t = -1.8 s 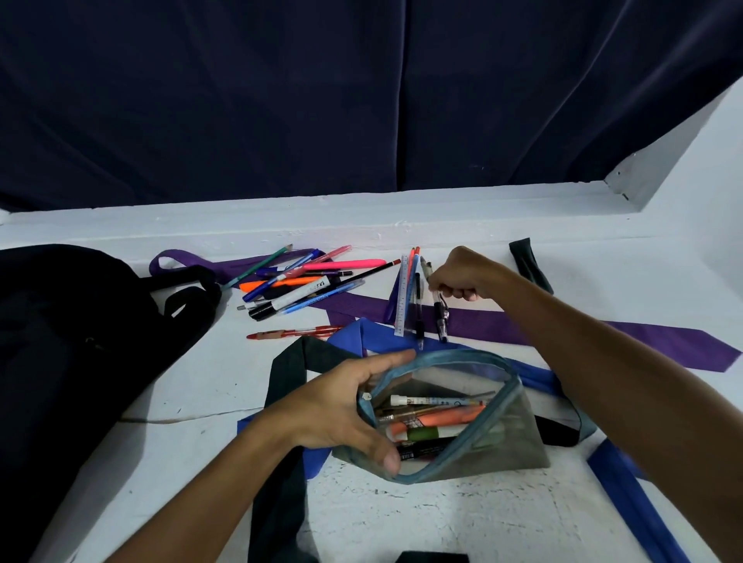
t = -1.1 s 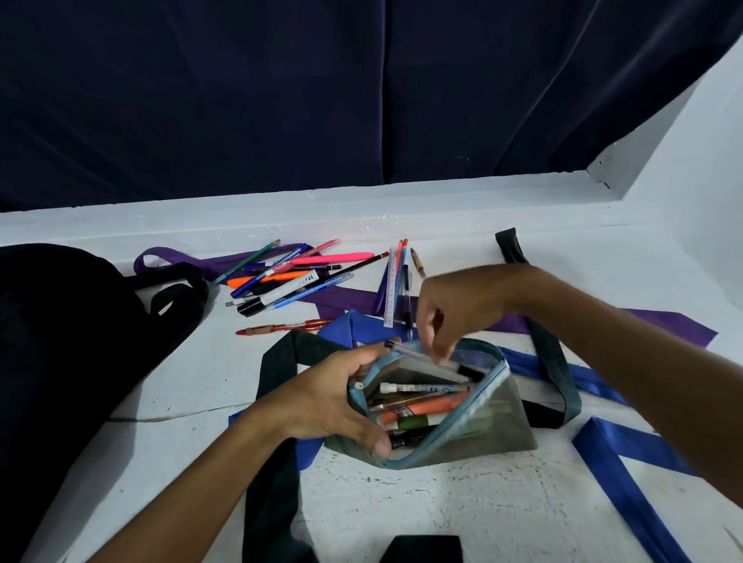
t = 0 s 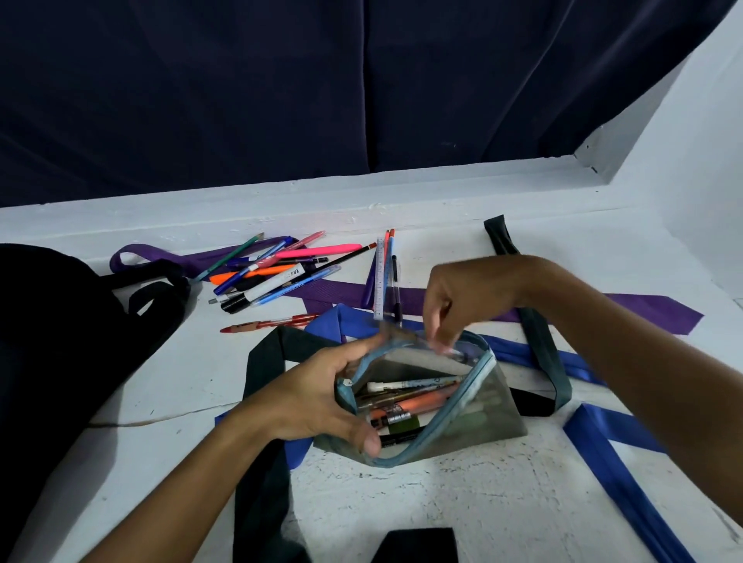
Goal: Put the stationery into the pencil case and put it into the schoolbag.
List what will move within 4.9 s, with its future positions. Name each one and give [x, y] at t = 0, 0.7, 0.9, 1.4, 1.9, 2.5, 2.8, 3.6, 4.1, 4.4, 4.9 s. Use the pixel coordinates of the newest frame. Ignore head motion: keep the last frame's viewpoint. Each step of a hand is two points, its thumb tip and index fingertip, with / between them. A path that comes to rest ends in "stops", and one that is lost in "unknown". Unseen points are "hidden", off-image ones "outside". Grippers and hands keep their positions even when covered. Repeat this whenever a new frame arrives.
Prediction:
clear pen with black grip: [396, 291] [397, 293] [401, 262] [407, 375] stops
small clear ruler: [380, 279] [380, 279] [380, 279] [380, 279] [381, 280] [394, 330] [402, 387] [403, 401] stops
blue pencil with red end: [390, 265] [390, 265] [390, 265] [390, 265] [390, 265] [390, 265] [390, 265] [387, 269] [402, 258] [400, 266] [411, 391]
left hand: [380, 459]/[399, 354] [369, 458]/[385, 343] [371, 456]/[383, 343] [381, 448]/[387, 344] [380, 453]/[385, 345] [387, 456]/[391, 359] [382, 457]/[388, 346] [384, 460]/[389, 344] stops
right hand: [433, 353]/[432, 356] [391, 294]/[410, 294] [400, 260]/[405, 266] [424, 350]/[427, 351] [379, 282]/[397, 284] [407, 328]/[403, 327] [426, 370]/[424, 372] [371, 264]/[394, 274] [388, 251]/[400, 262] [392, 265]/[392, 279] [430, 387]/[440, 382]

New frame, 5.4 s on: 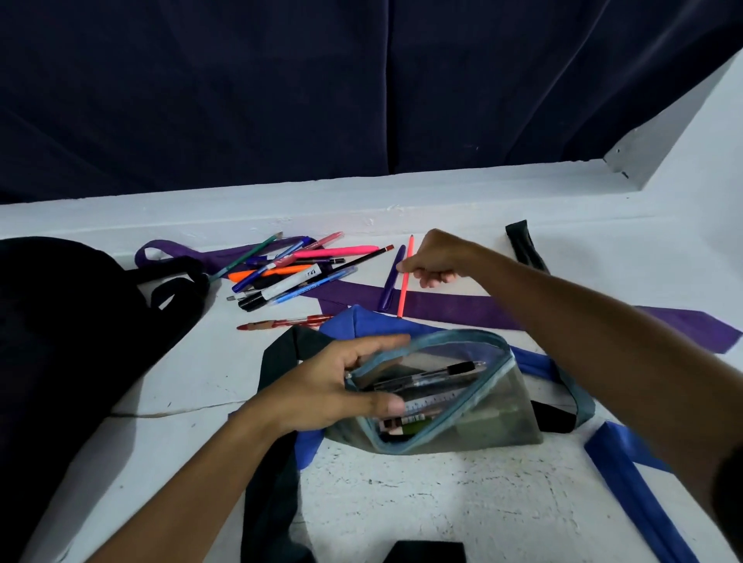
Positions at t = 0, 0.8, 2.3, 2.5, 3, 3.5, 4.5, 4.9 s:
mesh pencil case with blue zipper: [439, 395] [441, 400] [432, 400] [433, 400] [432, 401] [431, 402] [235, 394] [229, 398]
purple pen: [391, 277] [391, 277] [391, 277] [388, 280] [398, 281] [418, 386] hidden hidden
left hand: [399, 407]/[411, 346] [392, 423]/[402, 358] [388, 442]/[393, 347] [383, 442]/[397, 352] [388, 451]/[396, 346] [404, 409]/[395, 345] [165, 424]/[197, 335] [179, 422]/[203, 344]
right hand: [399, 271]/[420, 280] [411, 273]/[415, 278] [414, 304]/[420, 309] [390, 268]/[407, 279] [393, 281]/[404, 287] [452, 347]/[478, 353] [304, 359]/[292, 358] [286, 308]/[280, 311]

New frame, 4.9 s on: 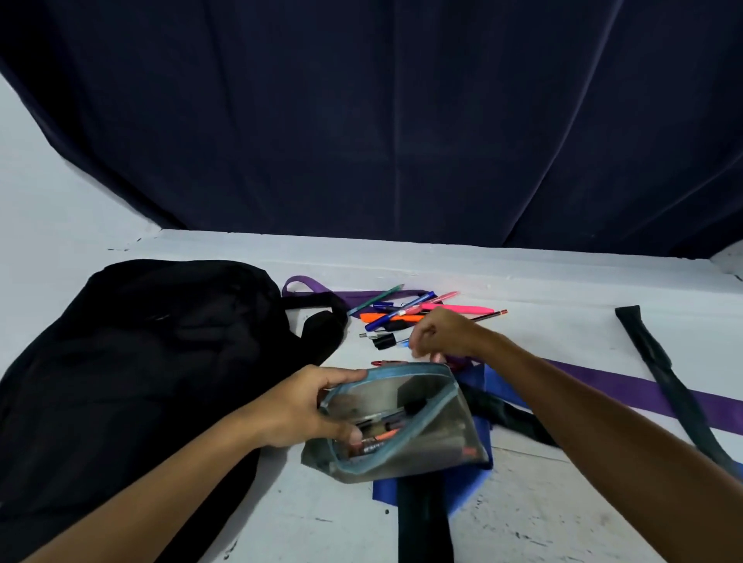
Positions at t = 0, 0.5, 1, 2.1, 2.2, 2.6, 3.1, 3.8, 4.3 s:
red pen: [416, 362] [394, 293] [384, 430] hidden hidden hidden hidden hidden hidden
white marker with black cap: [401, 337] [401, 337] hidden [390, 421] stops
light blue pen: [437, 336] [437, 336] [437, 336] [437, 336] [437, 336] [437, 337] [414, 270] [378, 410] [378, 410]
black pencil with red end: [472, 320] [472, 320] [472, 320] [472, 320] [472, 320] [472, 320] [472, 320] [462, 326] [455, 330]
left hand: [362, 436]/[371, 372] [351, 432]/[362, 371] [346, 442]/[362, 375] [352, 434]/[363, 372] stops
right hand: [419, 352]/[415, 354] [392, 288]/[394, 290] [394, 371]/[386, 374] [408, 408]/[399, 411] [405, 375]/[391, 375] [438, 349]/[430, 336] [415, 272]/[416, 273] [404, 336]/[397, 338] [452, 341]/[448, 332]

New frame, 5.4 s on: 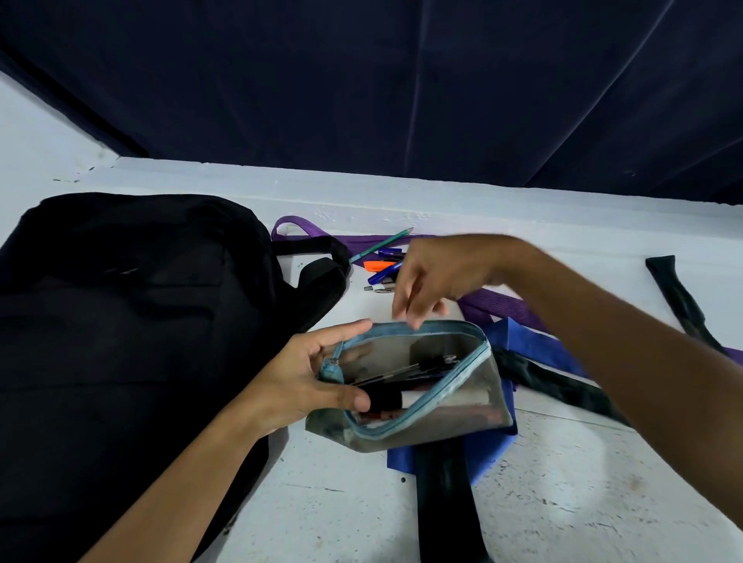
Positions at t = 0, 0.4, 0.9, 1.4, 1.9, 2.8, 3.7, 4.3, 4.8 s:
black marker: [424, 276] [424, 276] [420, 276] [417, 382] [414, 372] stops
pink pen with white tip: [443, 250] [443, 250] [443, 250] [443, 250] [435, 250] [411, 368] [411, 350] stops
pink highlighter: [483, 258] [483, 258] [483, 258] [483, 258] [483, 258] [483, 258] [449, 254] [421, 393] [421, 393]
right hand: [409, 326]/[397, 322] [436, 282]/[426, 266] [399, 270]/[393, 262] [394, 359]/[389, 361] [423, 259]/[419, 252] [391, 365]/[382, 363] [429, 236]/[434, 238] [393, 326]/[384, 326] [412, 280]/[405, 270]

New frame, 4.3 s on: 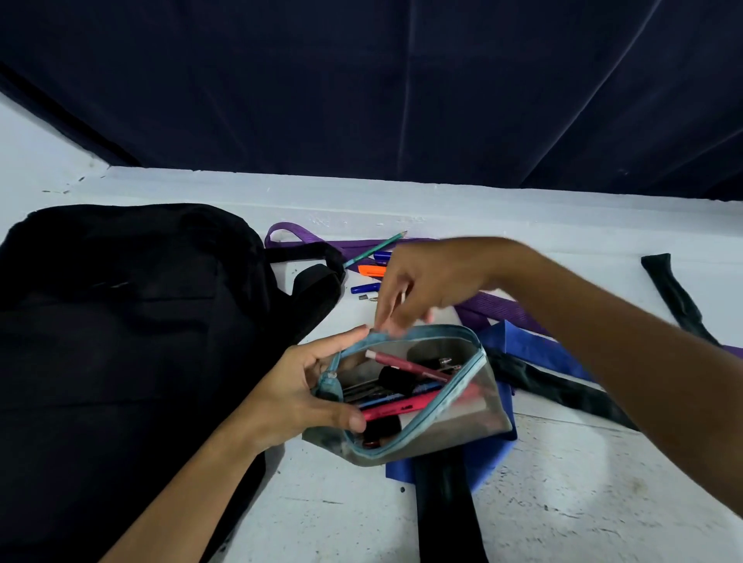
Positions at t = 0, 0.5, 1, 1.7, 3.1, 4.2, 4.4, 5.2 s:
ballpoint pen with blue cap: [376, 287] [398, 284] [393, 254] [409, 402] [402, 398] stops
white pen with silver clip: [374, 297] [374, 297] [374, 297] [374, 297] [395, 375] stops
orange highlighter: [375, 270] [375, 270] [375, 270] [375, 270] [375, 270] [404, 290] [393, 255] [431, 419]
right hand: [388, 333]/[378, 333] [407, 285]/[400, 274] [396, 271]/[394, 267] [413, 381]/[409, 377] [406, 376]/[403, 373] [421, 279]/[417, 282] [405, 266]/[402, 272] [407, 295]/[396, 296]

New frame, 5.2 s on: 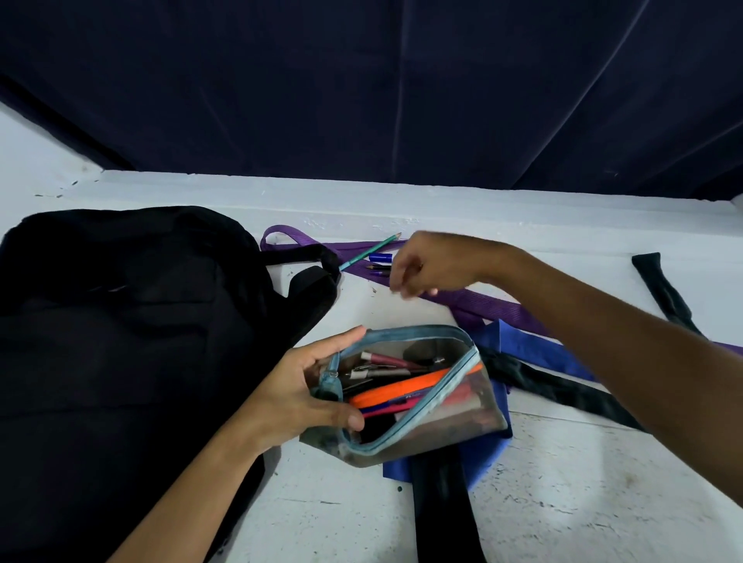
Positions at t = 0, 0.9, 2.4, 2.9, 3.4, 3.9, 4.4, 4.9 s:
dark purple pen with metallic ends: [384, 270] [385, 282] [398, 384] stops
black pencil: hidden hidden [403, 227] [403, 368] [400, 359] [400, 354] [400, 358] hidden
whiteboard marker with blue cap: [387, 258] [387, 258] [387, 258] [387, 258] [387, 258] [387, 258] [387, 258] [407, 262]
left hand: [368, 429]/[369, 335] [371, 427]/[368, 335] [371, 421]/[367, 336] [372, 420]/[368, 336] [365, 428]/[364, 333] [369, 399]/[362, 329] [368, 404]/[361, 329] [369, 397]/[358, 328]
right hand: [402, 296]/[392, 296] [381, 277]/[379, 281] [400, 227]/[397, 232] [400, 373]/[400, 367] [397, 372]/[404, 359] [387, 354]/[399, 355] [406, 270]/[397, 273] [410, 265]/[409, 262]

